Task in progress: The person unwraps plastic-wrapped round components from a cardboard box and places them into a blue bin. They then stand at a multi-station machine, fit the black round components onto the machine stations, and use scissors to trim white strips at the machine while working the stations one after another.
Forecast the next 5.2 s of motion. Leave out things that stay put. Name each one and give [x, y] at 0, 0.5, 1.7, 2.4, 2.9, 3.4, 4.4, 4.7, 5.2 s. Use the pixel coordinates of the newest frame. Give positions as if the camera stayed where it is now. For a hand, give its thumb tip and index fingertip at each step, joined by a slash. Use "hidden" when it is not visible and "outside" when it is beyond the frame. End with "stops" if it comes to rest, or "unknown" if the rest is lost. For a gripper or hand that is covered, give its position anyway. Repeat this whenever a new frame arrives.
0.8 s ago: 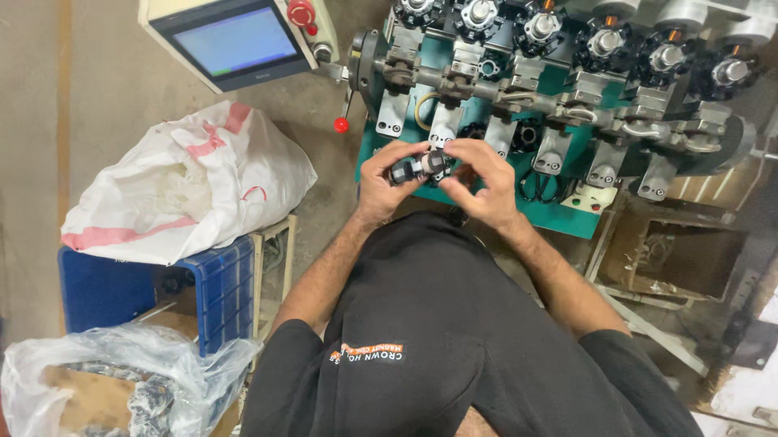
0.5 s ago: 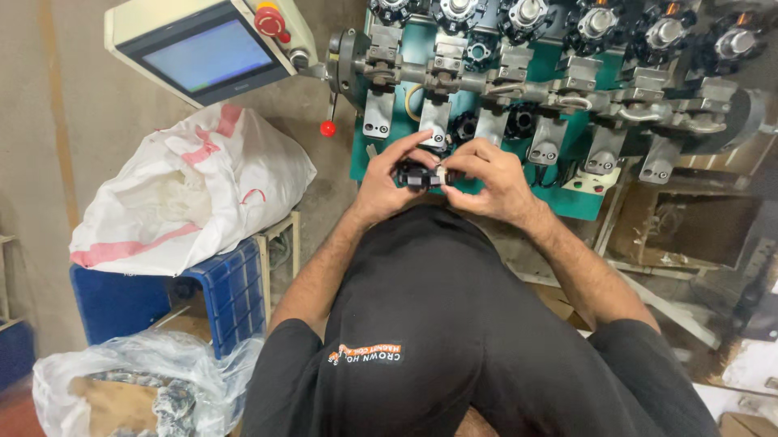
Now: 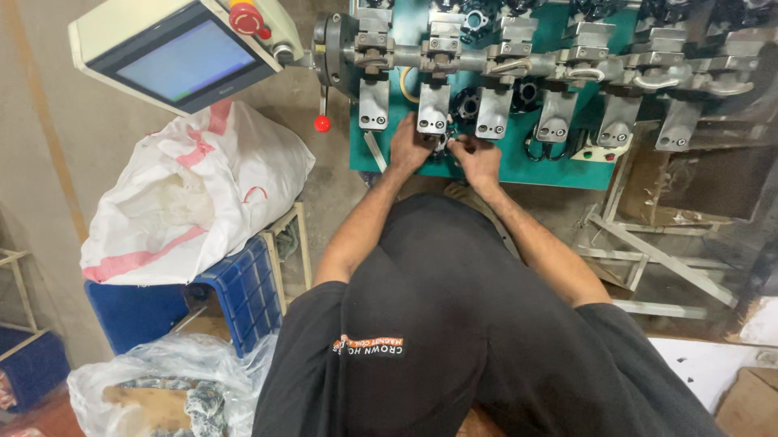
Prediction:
black round component: [438, 142] [436, 144] [640, 370] hidden hidden hidden hidden hidden hidden
black round component: [467, 104] [467, 104] [506, 130] [505, 132] [475, 174] [558, 154] [658, 139] [657, 139] [651, 136]
black round component: [526, 93] [526, 93] [526, 93] [526, 93] [526, 93] [526, 93] [526, 93] [533, 101] [544, 115]
left hand: [443, 131]/[431, 111] [440, 132]/[425, 117] [493, 128]/[476, 72] [488, 141]/[485, 88] [447, 186]/[470, 140] [507, 151]/[508, 142] [621, 109]/[656, 124] [626, 123]/[640, 130] [557, 124]/[569, 73]
right hand: [447, 141]/[454, 138] [440, 140]/[445, 136] [660, 374]/[646, 372] [569, 192]/[562, 189] [460, 159]/[457, 160] [540, 162]/[530, 164] [612, 160]/[604, 159] [619, 162]/[612, 160] [542, 143]/[533, 143]

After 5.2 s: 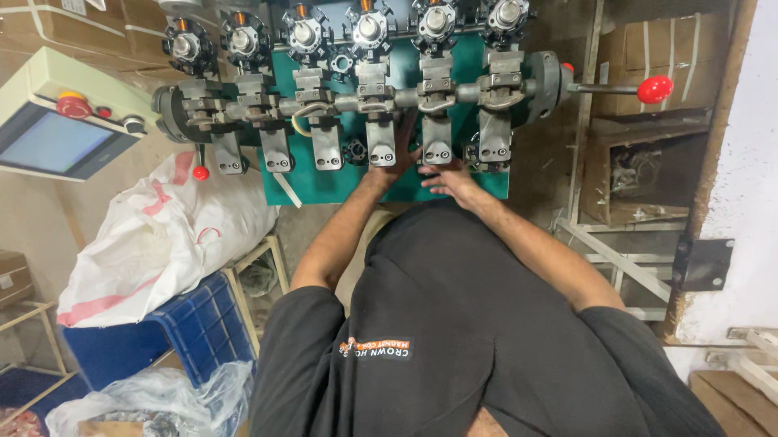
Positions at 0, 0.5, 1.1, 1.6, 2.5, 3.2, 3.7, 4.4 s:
black round component: [411, 140] [435, 155] stops
black round component: hidden hidden hidden [419, 171] [381, 158] [370, 152] stops
black round component: [354, 151] [354, 151] [354, 151] [354, 151] hidden [361, 149] [370, 183] [345, 156]
left hand: [430, 145]/[421, 99] [414, 125]/[455, 128] [427, 128]/[419, 100] [436, 177]/[427, 131] [374, 125]/[416, 132] [383, 156]/[370, 121] [364, 204]/[371, 164] [324, 125]/[364, 131]
right hand: [428, 164]/[424, 164] [442, 168]/[437, 169] [449, 178]/[440, 177] [435, 161]/[426, 163] [402, 171]/[400, 169] [424, 186]/[418, 187] [376, 187]/[381, 183] [354, 171]/[355, 170]

